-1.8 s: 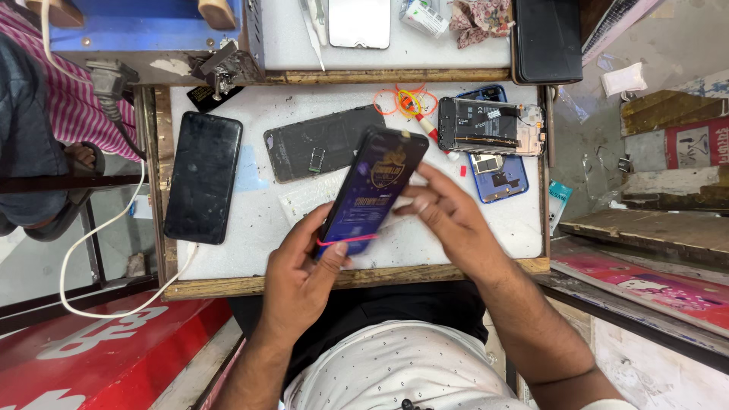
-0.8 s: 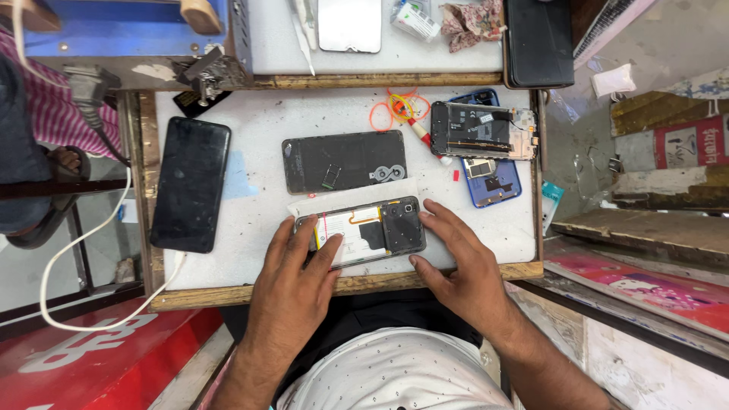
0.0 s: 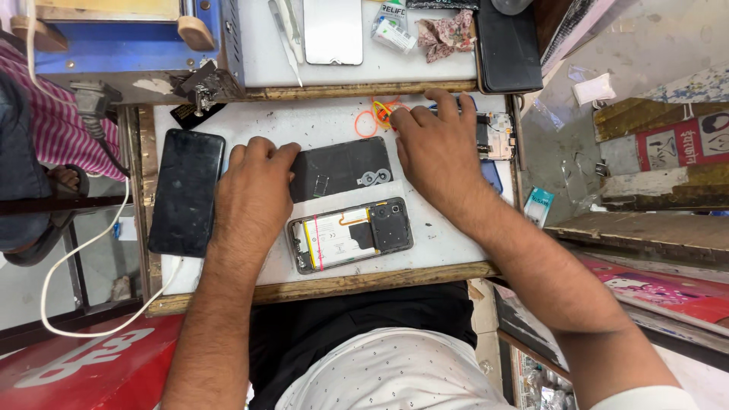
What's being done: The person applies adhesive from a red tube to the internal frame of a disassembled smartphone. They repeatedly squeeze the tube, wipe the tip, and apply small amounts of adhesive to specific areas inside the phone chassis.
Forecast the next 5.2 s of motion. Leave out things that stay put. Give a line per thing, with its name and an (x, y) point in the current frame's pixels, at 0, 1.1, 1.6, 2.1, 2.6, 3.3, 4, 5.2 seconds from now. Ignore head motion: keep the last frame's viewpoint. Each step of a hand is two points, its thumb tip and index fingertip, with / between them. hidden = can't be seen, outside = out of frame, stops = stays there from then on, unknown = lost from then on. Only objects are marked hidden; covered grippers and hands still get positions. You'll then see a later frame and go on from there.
opened smartphone with white battery: (350, 235) (350, 235) (350, 235) (379, 239) (384, 237) (385, 236) (378, 228) (371, 210)
red and white tube-like tool with orange tip: (385, 114) (379, 172) (288, 243) (352, 262) (308, 169) (257, 181) (216, 202) (236, 171)
dark phone back cover: (336, 170) (336, 170) (336, 170) (336, 170) (333, 169) (310, 181) (258, 193) (251, 187)
left hand: (291, 172)/(295, 148) (354, 201)/(361, 164) (278, 260)/(279, 235) (330, 277)/(330, 250) (313, 208)/(280, 154) (266, 204)/(261, 204) (230, 222)/(208, 223) (259, 175)/(212, 140)
right hand: (402, 141)/(398, 118) (388, 187)/(387, 170) (406, 259)/(411, 207) (424, 261)/(426, 223) (426, 258)/(432, 220) (424, 255)/(424, 225) (428, 245)/(410, 220) (360, 250)/(351, 230)

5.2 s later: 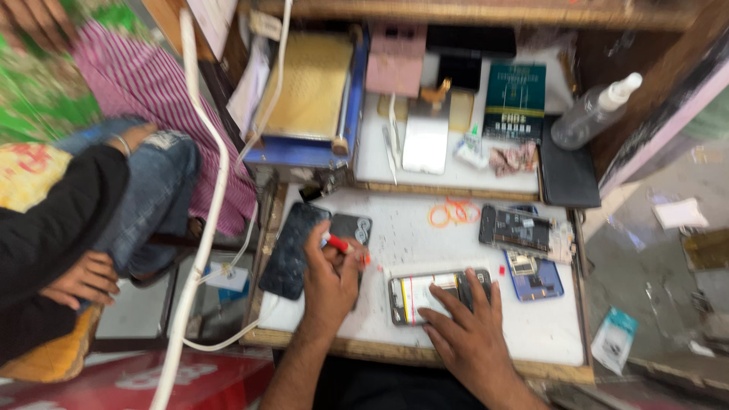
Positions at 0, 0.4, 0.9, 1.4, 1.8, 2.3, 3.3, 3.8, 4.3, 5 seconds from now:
red and white tube-like tool with orange tip: (342, 245) (351, 245) (354, 244) (359, 266) (360, 269) (360, 271) (360, 277) hidden hidden (375, 280)
left hand: (354, 250)/(328, 219) (365, 250)/(346, 225) (368, 249)/(346, 224) (377, 270)/(347, 242) (376, 274)/(348, 245) (376, 274)/(349, 245) (371, 281)/(352, 256) (415, 292)/(416, 267) (405, 285)/(417, 264) (388, 285)/(371, 256)
right hand: (427, 331)/(423, 310) (433, 333)/(426, 318) (438, 335)/(428, 319) (438, 336)/(429, 320) (439, 336)/(429, 320) (438, 337)/(429, 322) (428, 336)/(421, 322) (426, 310)/(421, 304) (430, 322)/(424, 311) (428, 335)/(421, 310)

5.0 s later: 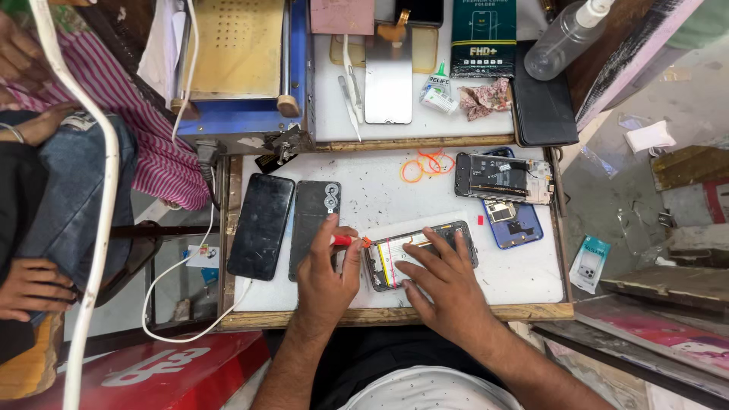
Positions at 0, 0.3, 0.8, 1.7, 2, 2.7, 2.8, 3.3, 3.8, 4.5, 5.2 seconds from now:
red and white tube-like tool with orange tip: (344, 240) (341, 238) (348, 250) (350, 259) (352, 258) (352, 252) (352, 250) (357, 251) (342, 247) (352, 249) (357, 257)
left hand: (360, 243)/(336, 216) (356, 242)/(323, 214) (364, 252)/(330, 223) (365, 258)/(331, 238) (366, 258)/(333, 237) (366, 251)/(332, 227) (368, 248)/(334, 224) (370, 250)/(343, 229) (354, 244)/(324, 236) (368, 245)/(344, 233) (372, 254)/(345, 243)
right hand: (408, 287)/(398, 264) (401, 277)/(393, 254) (396, 258)/(391, 250) (389, 252)/(385, 243) (388, 255)/(387, 248) (389, 256)/(387, 247) (388, 255)/(386, 246) (389, 252)/(386, 244) (395, 258)/(388, 245) stops

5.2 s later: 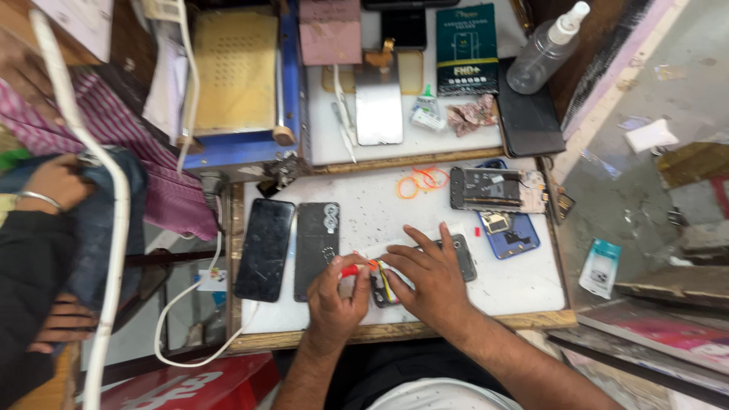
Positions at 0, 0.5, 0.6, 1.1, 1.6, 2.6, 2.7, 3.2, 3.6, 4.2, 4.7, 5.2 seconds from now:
red and white tube-like tool with orange tip: (352, 270) (351, 273) (352, 272) (353, 274) (330, 273) (339, 307) (343, 303) (338, 295) (336, 294) (334, 266) (337, 266) (346, 267)
left hand: (367, 267)/(339, 258) (367, 271)/(335, 260) (369, 271)/(337, 259) (369, 273)/(336, 260) (344, 269)/(306, 258) (361, 302)/(314, 304) (366, 300)/(320, 297) (366, 294)/(317, 289) (361, 289)/(312, 286) (354, 262)/(318, 250) (357, 261)/(324, 249) (364, 262)/(336, 255)
right hand: (388, 275)/(386, 260) (384, 272)/(385, 266) (385, 273)/(385, 266) (384, 278)/(386, 268) (388, 275)/(379, 260) (406, 268)/(398, 281) (403, 270)/(395, 284) (395, 273)/(391, 282) (407, 266)/(381, 267) (394, 329)/(379, 314) stops

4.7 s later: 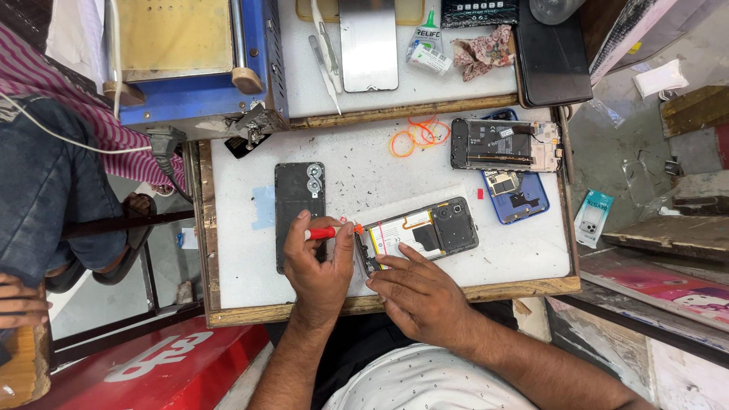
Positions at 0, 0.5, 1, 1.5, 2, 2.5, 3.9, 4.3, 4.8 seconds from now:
red and white tube-like tool with orange tip: (326, 232) (335, 235) (375, 229) (376, 226) (372, 224) hidden (359, 225) (315, 221) (325, 199)
left hand: (348, 225)/(309, 215) (356, 227)/(324, 222) (370, 232)/(379, 211) (368, 233)/(378, 213) (369, 231)/(376, 209) (360, 233)/(372, 209) (361, 222)/(366, 202) (327, 218)/(300, 194) (337, 202)/(308, 175)
right hand: (386, 298)/(372, 283) (386, 297)/(372, 282) (435, 409)/(411, 402) unknown

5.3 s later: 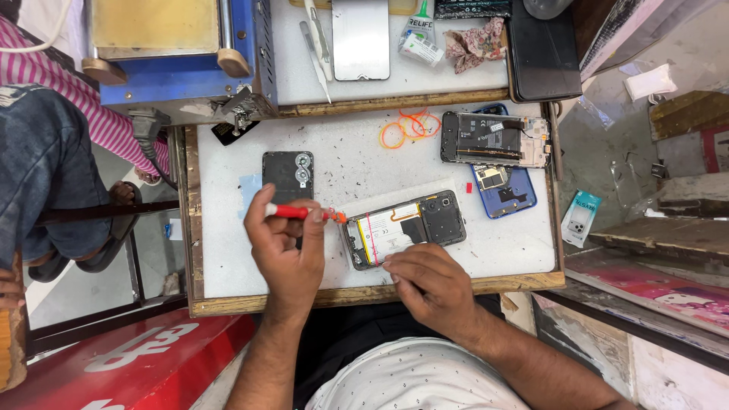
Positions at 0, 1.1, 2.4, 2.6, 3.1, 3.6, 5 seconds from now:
red and white tube-like tool with orange tip: (298, 212) (327, 265) (333, 269) (322, 259) (313, 232) (319, 233) (339, 219)
left hand: (317, 213)/(273, 187) (348, 266)/(308, 250) (355, 266)/(315, 257) (342, 250)/(301, 243) (333, 227)/(297, 218) (339, 227)/(308, 220) (341, 225)/(344, 201)
right hand: (393, 273)/(386, 265) (372, 261)/(371, 250) (371, 263)/(370, 250) (370, 265)/(370, 237) (377, 273)/(367, 266) (376, 274)/(366, 265) outside

